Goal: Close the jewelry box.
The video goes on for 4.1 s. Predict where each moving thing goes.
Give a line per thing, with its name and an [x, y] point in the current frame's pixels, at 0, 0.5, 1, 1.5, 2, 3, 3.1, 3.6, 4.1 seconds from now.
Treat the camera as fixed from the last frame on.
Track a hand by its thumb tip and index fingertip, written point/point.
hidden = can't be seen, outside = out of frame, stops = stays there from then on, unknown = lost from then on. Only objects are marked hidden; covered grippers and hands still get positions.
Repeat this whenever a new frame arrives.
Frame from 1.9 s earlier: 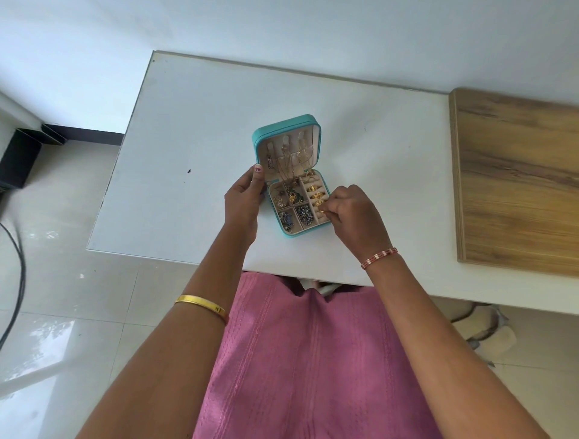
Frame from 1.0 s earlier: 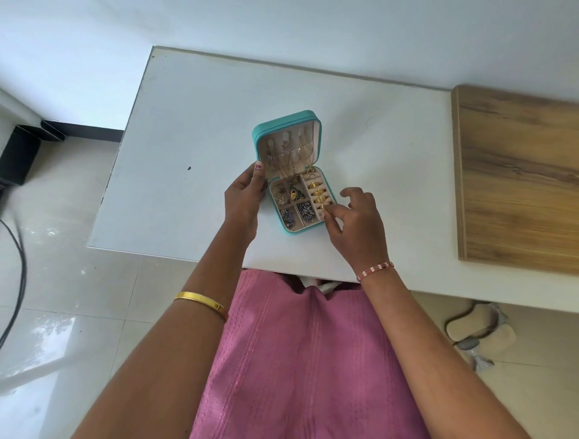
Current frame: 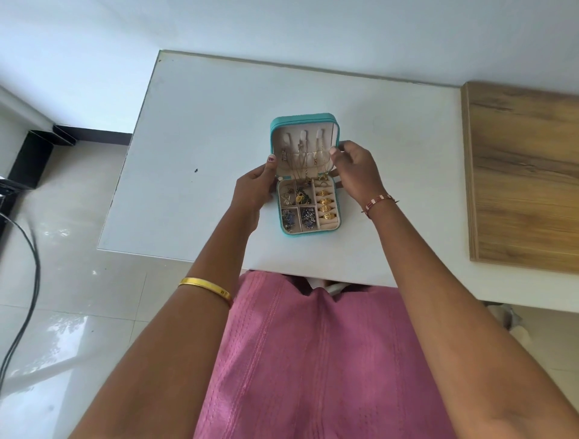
teal jewelry box: [306, 178] [325, 186] [327, 201] [324, 213] [323, 209] [314, 207] stops
left hand: [274, 156]/[286, 166] [291, 183]/[294, 177] [288, 194]/[295, 186] [279, 207]/[292, 193] [283, 190]/[294, 186] [277, 192]/[282, 193] [278, 193]/[283, 195] [266, 195]/[269, 205] [281, 186]/[287, 188]
right hand: [332, 146]/[327, 150] [355, 161]/[348, 163] [356, 192]/[356, 172] [352, 215]/[353, 195] [331, 222]/[352, 191] [314, 250]/[321, 168] [315, 248]/[323, 172] [315, 245]/[326, 175] [311, 241]/[327, 174]

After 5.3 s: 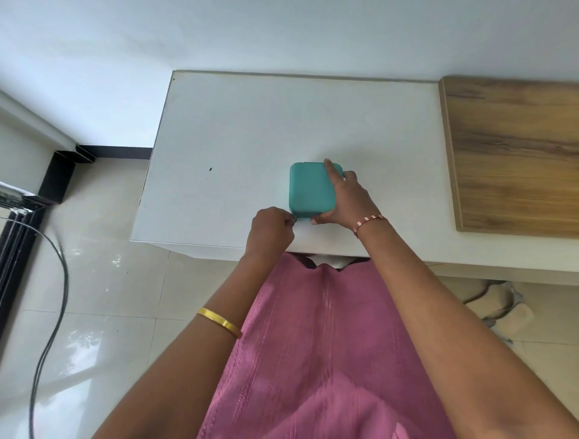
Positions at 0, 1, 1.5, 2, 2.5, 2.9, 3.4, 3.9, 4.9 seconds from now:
teal jewelry box: [315, 189] [321, 188] [309, 193] [297, 196] [302, 204] [294, 199] [291, 194] [302, 198] [252, 138]
left hand: [287, 219]/[288, 230] [295, 194]/[295, 217] [297, 185]/[289, 205] [294, 185]/[300, 203] [293, 199]/[292, 202] [281, 181]/[284, 204] [280, 185]/[280, 192] [292, 208]/[291, 203] [236, 153]/[226, 141]
right hand: [310, 222]/[328, 159] [318, 212]/[320, 229] [344, 198]/[341, 205] [322, 199]/[320, 201] [346, 198]/[345, 200] [328, 200]/[325, 203] [320, 196]/[321, 201] [314, 208]/[325, 195] [265, 151]/[274, 149]

